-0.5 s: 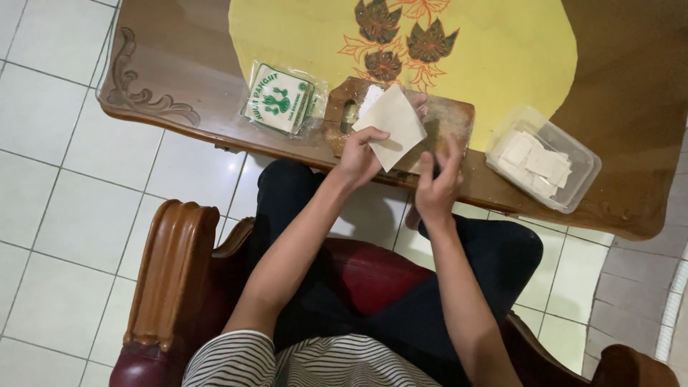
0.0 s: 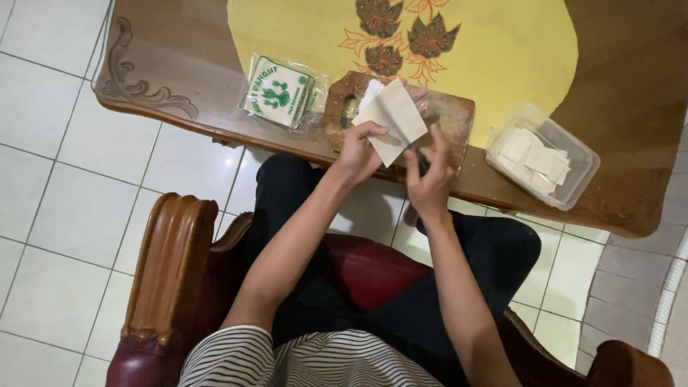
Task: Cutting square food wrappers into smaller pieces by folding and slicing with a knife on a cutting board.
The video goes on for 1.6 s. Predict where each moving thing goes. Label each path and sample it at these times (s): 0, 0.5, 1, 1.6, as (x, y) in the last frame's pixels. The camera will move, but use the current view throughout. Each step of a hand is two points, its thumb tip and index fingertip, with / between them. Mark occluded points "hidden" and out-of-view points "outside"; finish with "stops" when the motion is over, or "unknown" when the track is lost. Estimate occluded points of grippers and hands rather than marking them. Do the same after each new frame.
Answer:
black-handled kitchen knife: (410, 147) (424, 147) (416, 145) (400, 144)
left hand: (384, 132)/(403, 79) (389, 123)/(407, 91) (386, 129)/(404, 97) (385, 120)/(407, 89)
right hand: (409, 151)/(435, 126) (421, 144)/(449, 126) (413, 146)/(435, 125) (403, 155)/(421, 131)

